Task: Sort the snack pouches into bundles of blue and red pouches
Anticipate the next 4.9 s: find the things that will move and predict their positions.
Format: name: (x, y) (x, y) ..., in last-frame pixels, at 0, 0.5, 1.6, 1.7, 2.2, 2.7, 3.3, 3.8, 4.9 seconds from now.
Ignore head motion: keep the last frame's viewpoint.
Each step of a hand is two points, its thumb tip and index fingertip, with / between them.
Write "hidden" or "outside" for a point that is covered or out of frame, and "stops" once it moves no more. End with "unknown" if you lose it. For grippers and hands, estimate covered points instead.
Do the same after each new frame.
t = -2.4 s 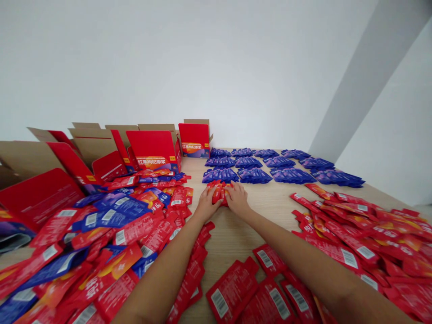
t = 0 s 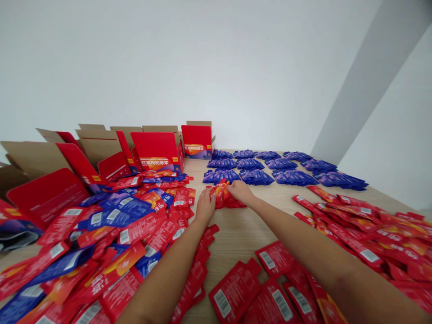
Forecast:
red snack pouch: (306, 203) (306, 203) (306, 203) (306, 203) (306, 203) (301, 202) (283, 207) (272, 215) (225, 194)
left hand: (213, 194)/(214, 188) (218, 196)/(214, 189) (224, 206)/(220, 192) (222, 201)/(219, 191) (216, 191)/(214, 186) (267, 228)/(264, 215) (278, 224)/(266, 203) (277, 221)/(275, 226) (214, 201)/(215, 198)
right hand: (229, 187)/(230, 191) (233, 192)/(233, 199) (236, 207)/(231, 189) (241, 207)/(236, 188) (316, 217)/(305, 202) (303, 203)/(299, 200) (292, 205)/(280, 202) (290, 214)/(282, 206) (236, 208)/(232, 202)

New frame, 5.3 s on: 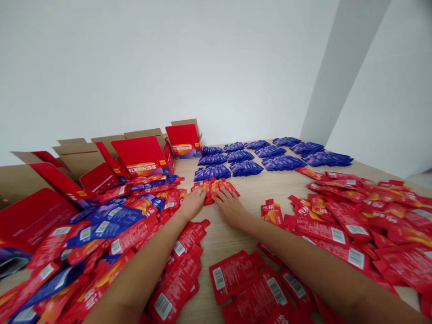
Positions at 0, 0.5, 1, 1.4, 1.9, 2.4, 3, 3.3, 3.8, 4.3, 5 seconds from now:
red snack pouch: (272, 213) (272, 213) (272, 213) (274, 219) (264, 213) (259, 220) (265, 222) (266, 224) (269, 220) (265, 209) (261, 207)
left hand: (204, 197)/(206, 196) (204, 202)/(206, 201) (204, 203)/(205, 202) (252, 213)/(250, 207) (262, 218)/(256, 216) (259, 246)/(257, 224) (269, 255)/(266, 240) (260, 255)/(265, 241) (260, 228)/(252, 209) (267, 217)/(265, 222) (272, 224)/(266, 233)
right hand: (218, 206)/(212, 198) (218, 207)/(212, 198) (263, 194)/(259, 185) (266, 211)/(268, 196) (271, 211)/(268, 201) (283, 228)/(277, 229) (271, 221)/(255, 211) (273, 220)/(256, 209) (270, 219)/(263, 205) (268, 218)/(266, 196) (266, 216)/(267, 222)

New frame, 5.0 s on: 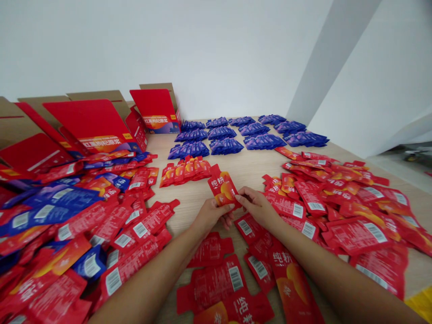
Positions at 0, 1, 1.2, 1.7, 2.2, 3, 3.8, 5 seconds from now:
red snack pouch: (224, 190) (230, 187) (231, 189) (233, 184) (229, 187) (235, 229) (227, 217) (223, 197)
red snack pouch: hidden hidden hidden hidden hidden hidden (269, 195) (288, 177)
left hand: (238, 205)/(233, 213) (236, 206)/(232, 212) (238, 209)/(234, 214) (235, 204)/(228, 216) (235, 203)/(230, 209) (235, 199)/(230, 208) (219, 188)/(220, 194) (256, 238)/(260, 221)
right hand: (235, 197)/(236, 203) (232, 201)/(236, 206) (231, 206)/(236, 209) (237, 193)/(239, 209) (234, 201)/(241, 211) (232, 202)/(238, 212) (261, 198)/(262, 189) (292, 163)/(291, 165)

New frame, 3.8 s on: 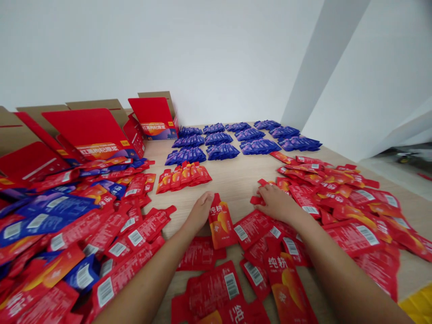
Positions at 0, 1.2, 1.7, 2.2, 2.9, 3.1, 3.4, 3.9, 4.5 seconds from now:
red snack pouch: (221, 223) (216, 203) stops
red snack pouch: (265, 200) (281, 182) (239, 212) (232, 215) (236, 210) (236, 210) (221, 191) (224, 189) (224, 189)
left hand: (215, 194)/(216, 200) (252, 244)/(256, 226) (247, 230)/(238, 197) (238, 211)/(239, 205) (243, 217)/(246, 222) (245, 220)/(235, 239) (235, 207)/(227, 222) (231, 207)/(226, 215) (227, 206)/(223, 213)
right hand: (257, 203)/(258, 194) (284, 169)/(284, 170) (247, 187)/(245, 189) (232, 201)/(234, 192) (245, 186)/(242, 196) (242, 188)/(240, 196) (228, 202)/(229, 211) (229, 203)/(232, 214) (229, 204)/(233, 209)

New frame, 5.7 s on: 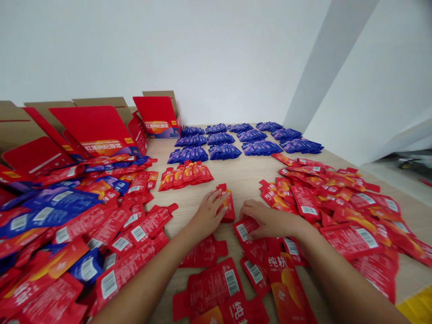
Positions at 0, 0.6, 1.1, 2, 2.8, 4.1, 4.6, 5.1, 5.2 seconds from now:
red snack pouch: (246, 229) (231, 194) (226, 189) (223, 215) (242, 187) (241, 193) stops
red snack pouch: (260, 246) (260, 246) (260, 246) (260, 246) (260, 246) (258, 240) (246, 219) (242, 221) (235, 219)
left hand: (224, 206)/(229, 195) (232, 200)/(233, 214) (236, 207)/(227, 210) (218, 188)/(217, 197) (213, 189)/(217, 189) (226, 205)/(233, 196) (227, 212)/(238, 203) (237, 204)/(233, 207) (233, 200)/(230, 202)
right hand: (251, 234)/(241, 223) (248, 198)/(243, 203) (230, 206)/(232, 215) (229, 224)/(243, 247) (241, 191)/(249, 207) (260, 234)/(252, 232) (247, 208)/(250, 211) (236, 205)/(230, 213) (237, 201)/(229, 209)

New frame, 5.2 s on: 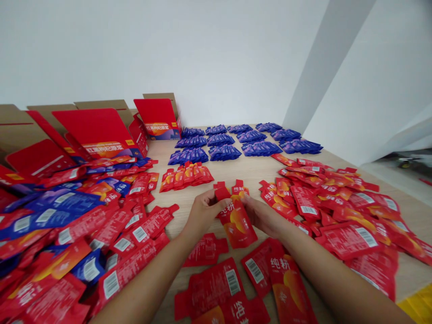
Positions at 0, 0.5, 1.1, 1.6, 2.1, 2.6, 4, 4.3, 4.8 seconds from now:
red snack pouch: (235, 219) (234, 230) (230, 202) (229, 191) (233, 191) (239, 183) (236, 194) (236, 194) hidden
red snack pouch: (205, 250) (205, 250) (205, 250) (205, 250) (205, 250) (205, 250) hidden (224, 213) (235, 194)
left hand: (233, 200)/(230, 203) (228, 202)/(234, 200) (226, 192)/(224, 200) (239, 208)/(235, 223) (237, 220)/(233, 223) (230, 201)/(223, 210) unknown
right hand: (237, 201)/(229, 209) (229, 212)/(226, 220) (232, 202)/(232, 210) (232, 202)/(237, 206) (229, 211)/(236, 203) (240, 196)/(244, 196) (247, 192)/(247, 199) (238, 204)/(229, 217) (238, 196)/(236, 199)

